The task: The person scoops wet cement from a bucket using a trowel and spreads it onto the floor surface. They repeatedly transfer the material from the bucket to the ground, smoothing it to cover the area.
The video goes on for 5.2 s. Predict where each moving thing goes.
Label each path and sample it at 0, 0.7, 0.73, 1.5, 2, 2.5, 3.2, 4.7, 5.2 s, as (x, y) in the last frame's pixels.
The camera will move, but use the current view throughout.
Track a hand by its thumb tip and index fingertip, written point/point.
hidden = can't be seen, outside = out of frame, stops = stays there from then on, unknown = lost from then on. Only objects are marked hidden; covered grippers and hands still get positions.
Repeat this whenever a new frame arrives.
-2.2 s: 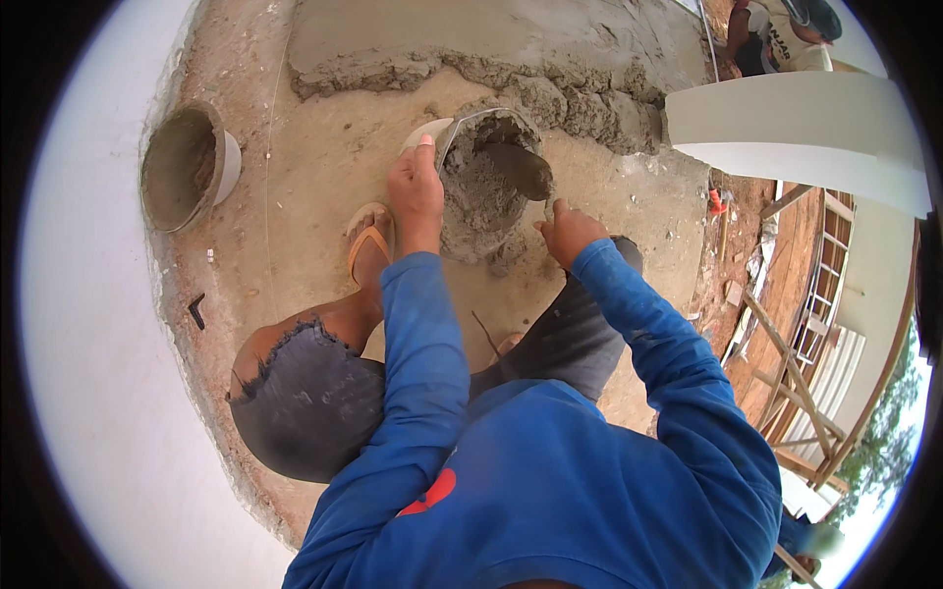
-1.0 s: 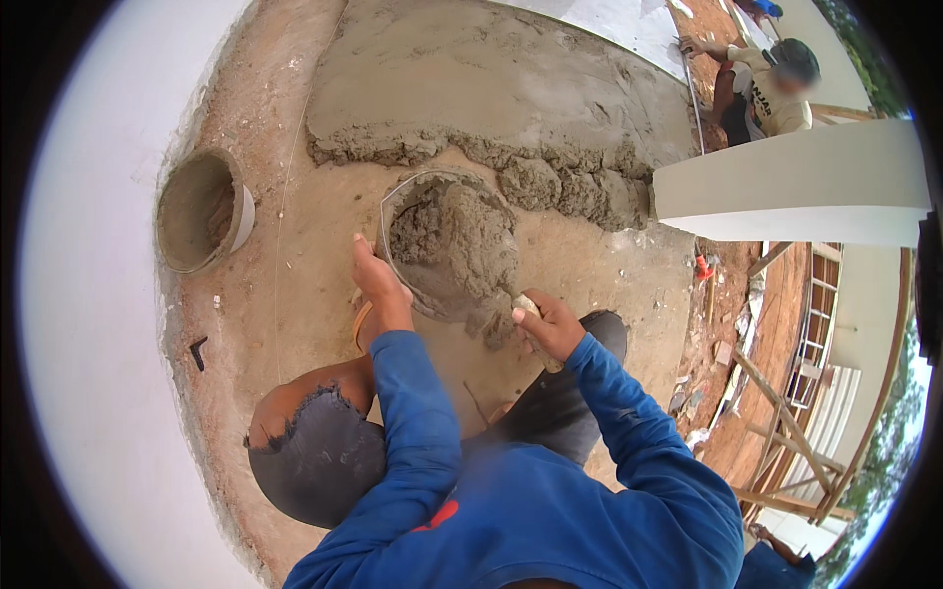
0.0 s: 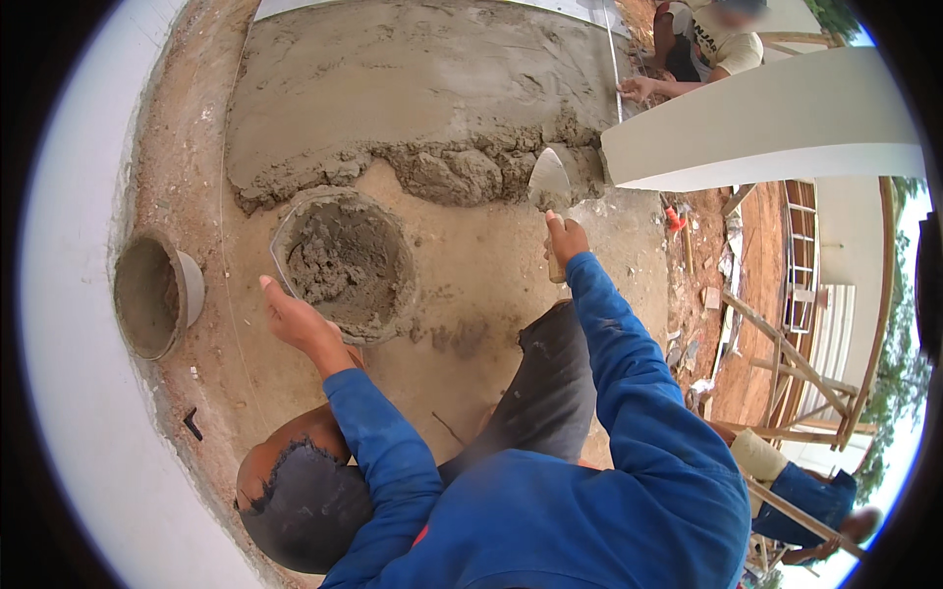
white cement bucket with wire handle: (343, 265) (349, 259) (353, 256) (344, 262) (337, 265) (340, 264) (350, 257) (327, 275) (346, 260)
trowel with wooden handle: (551, 199) (576, 172) (587, 171) (595, 181) (585, 167) (523, 177) (461, 183) (458, 193) (426, 149)
left hand: (264, 279)/(284, 278) (263, 270)/(276, 266) (263, 269)/(276, 266) (252, 273)/(264, 272) (245, 281)/(257, 276) (247, 278)/(259, 274) (261, 270)/(272, 268) (233, 298)/(246, 296) (256, 279)/(270, 274)
right hand: (544, 213)/(546, 227) (575, 187)/(587, 200) (579, 184)/(587, 199) (592, 191)/(596, 208) (596, 173)/(586, 191) (529, 190)/(540, 200) (477, 191)/(476, 210) (478, 198)/(480, 212) (434, 154)/(439, 167)

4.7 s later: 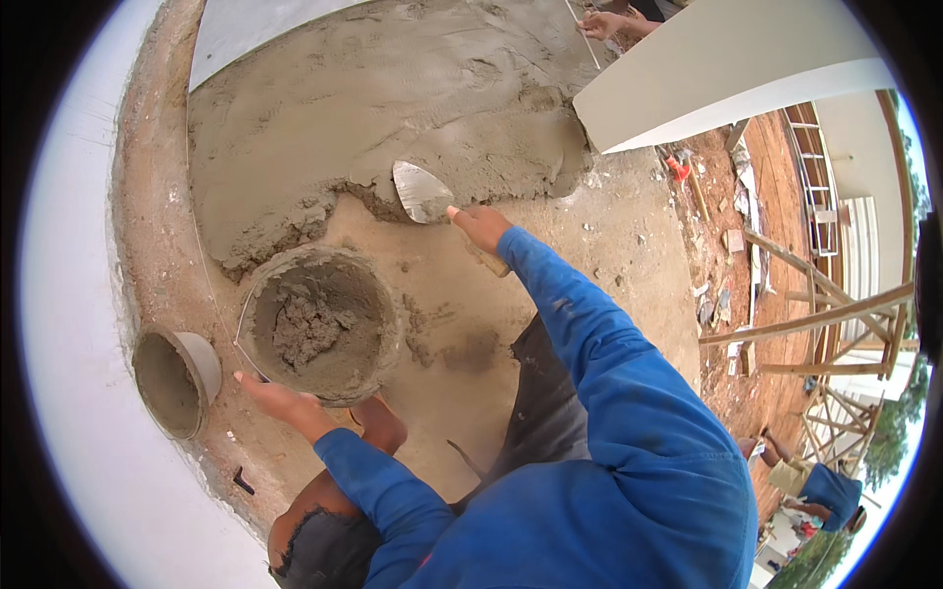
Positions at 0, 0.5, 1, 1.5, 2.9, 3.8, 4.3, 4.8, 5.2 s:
white cement bucket with wire handle: (320, 325) (334, 307) (332, 313) (337, 313) (323, 311) (357, 344) (356, 345) (355, 351) (354, 336)
trowel with wooden handle: (436, 205) (394, 166) (417, 288) (394, 269) (434, 334) (415, 297) (409, 308) (393, 345) (381, 354)
left hand: (235, 374)/(251, 362) (252, 350)/(267, 337) (254, 339)/(286, 333) (246, 329)/(279, 325) (238, 339)/(268, 323) (295, 324)/(327, 337) (294, 325)/(324, 327) (281, 334)/(313, 335) (270, 347)/(302, 336)
right hand: (456, 207)/(466, 218) (402, 170)/(413, 179) (448, 333)/(460, 312) (437, 315)/(433, 285) (467, 389)/(471, 354) (447, 328)/(463, 303) (422, 325)/(443, 303) (412, 361)/(435, 348) (406, 372)/(424, 364)

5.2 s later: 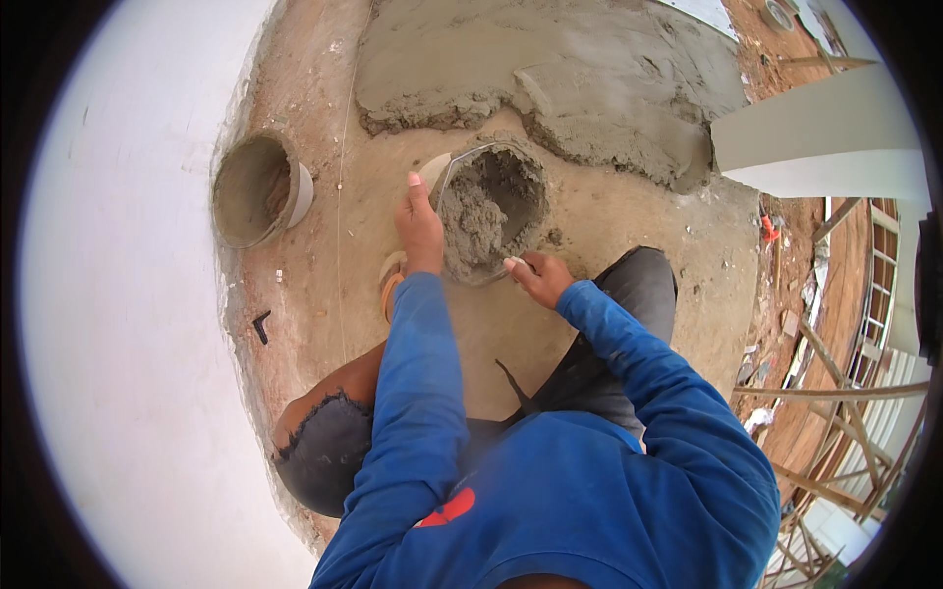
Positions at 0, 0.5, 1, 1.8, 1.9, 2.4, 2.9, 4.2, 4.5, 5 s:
white cement bucket with wire handle: (486, 208) (437, 199) (448, 196) (479, 211) (480, 212) (473, 216) (477, 217) (475, 219) (480, 216) (447, 206)
trowel with wooden handle: (489, 246) (541, 131) (543, 134) (500, 194) (498, 207) (502, 211) (516, 200) (497, 221) (481, 243) (457, 232)
left hand: (407, 178)/(431, 192) (339, 203)/(367, 208) (350, 182)/(379, 191) (435, 157)/(443, 174) (436, 157)/(444, 176) (413, 163)/(426, 178) (421, 164)/(433, 175) (422, 179)/(435, 195) (418, 176)/(434, 189) (359, 159)/(381, 175)
right hand: (508, 267)/(520, 273) (554, 184)/(571, 180) (566, 199)/(579, 172) (516, 241)/(523, 223) (515, 257)/(520, 238) (524, 257)/(526, 239) (527, 255)/(529, 235) (509, 257)/(517, 234) (489, 276)/(499, 253) (472, 274)/(477, 267)

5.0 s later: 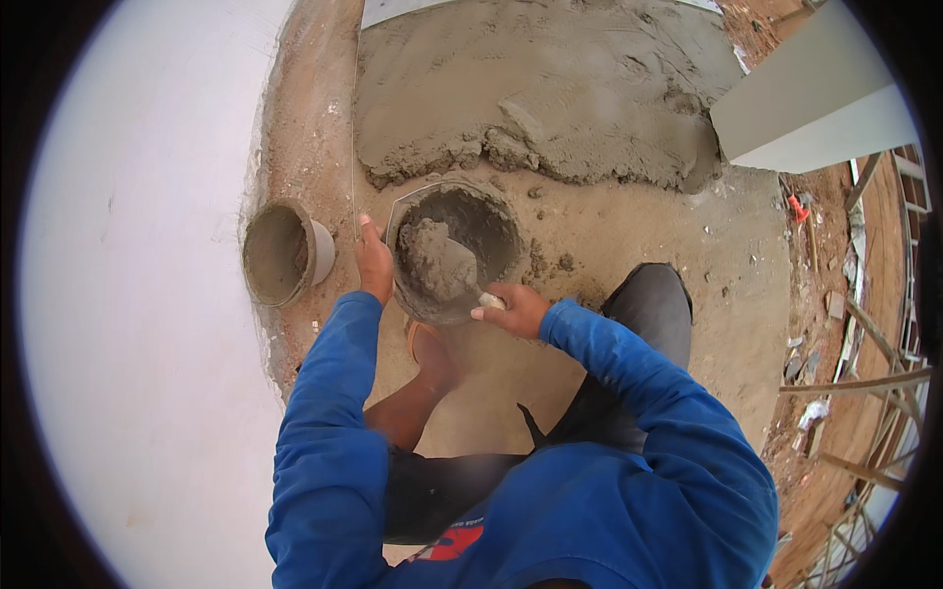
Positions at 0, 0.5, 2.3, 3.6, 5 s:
white cement bucket with wire handle: (454, 250) (423, 263) (396, 271) (395, 275) (415, 256)
trowel with wooden handle: (460, 277) (532, 153) (482, 164) (587, 145) (730, 162)
left hand: (363, 219)/(389, 229) (333, 279)/(368, 273) (313, 294)/(343, 278) (313, 298)/(334, 281) (328, 274)/(348, 263)
right hand: (476, 316)/(486, 306) (538, 211)/(555, 179) (494, 179)/(509, 178) (601, 151)/(592, 165) (730, 166)/(729, 178)

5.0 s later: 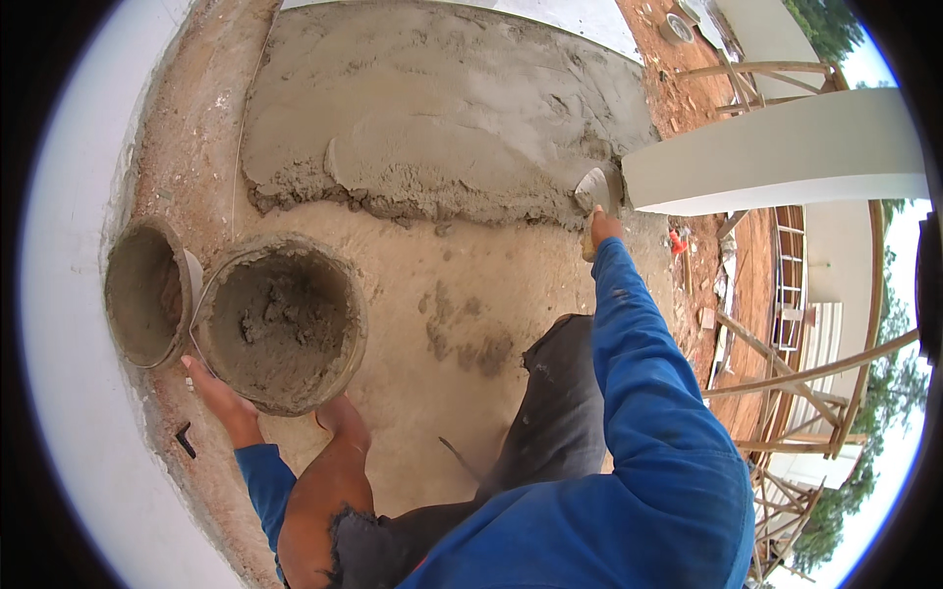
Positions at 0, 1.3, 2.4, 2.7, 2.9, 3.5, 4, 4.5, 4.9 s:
white cement bucket with wire handle: (280, 324) (288, 311) (279, 313) (277, 312) (275, 319) (231, 388) (252, 379) (286, 328) (306, 333)
trowel with wooden handle: (594, 200) (374, 310) (353, 306) (335, 333) (315, 341) (270, 224) (289, 210) (329, 291) (341, 329)
left hand: (185, 358)/(202, 338) (280, 299)/(268, 339) (284, 323)/(273, 355) (264, 331)/(263, 364) (235, 342)/(253, 370) (182, 430)/(196, 415) (199, 395)/(217, 414) (233, 327)/(240, 326) (280, 337)/(273, 313)
right hand: (595, 204)/(591, 214) (404, 331)/(409, 309) (375, 338)/(373, 307) (361, 365)/(362, 335) (346, 376)/(348, 344) (310, 280)/(324, 241) (326, 261)/(347, 231) (386, 330)/(366, 289) (400, 357)/(387, 338)

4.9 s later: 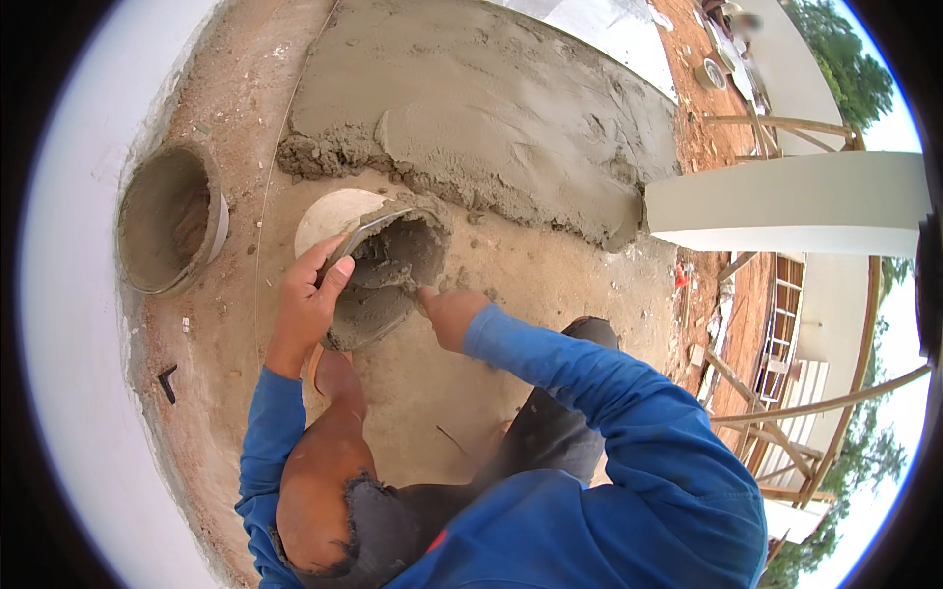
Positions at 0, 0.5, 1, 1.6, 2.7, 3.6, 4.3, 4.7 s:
white cement bucket with wire handle: (373, 265) (372, 260) (371, 250) (369, 250) (361, 252) (364, 258) (358, 252) (349, 248)
trowel with wooden handle: (395, 278) (403, 275) (395, 219) (408, 251) (384, 265) (389, 297) (361, 313) (359, 308)
left hand: (347, 260)/(343, 237) (345, 233)/(344, 213) (324, 219)/(326, 201) (341, 214)/(339, 196) (321, 219)/(323, 201) (342, 253)/(340, 244) (300, 237)/(304, 231) (280, 245)/(290, 242)
right hand: (446, 321)/(437, 300) (451, 311)/(437, 288) (428, 288)/(432, 267) (459, 306)/(461, 284) (439, 322)/(435, 296) (399, 335)/(406, 313) (377, 345)/(375, 348) (386, 356)/(383, 351)

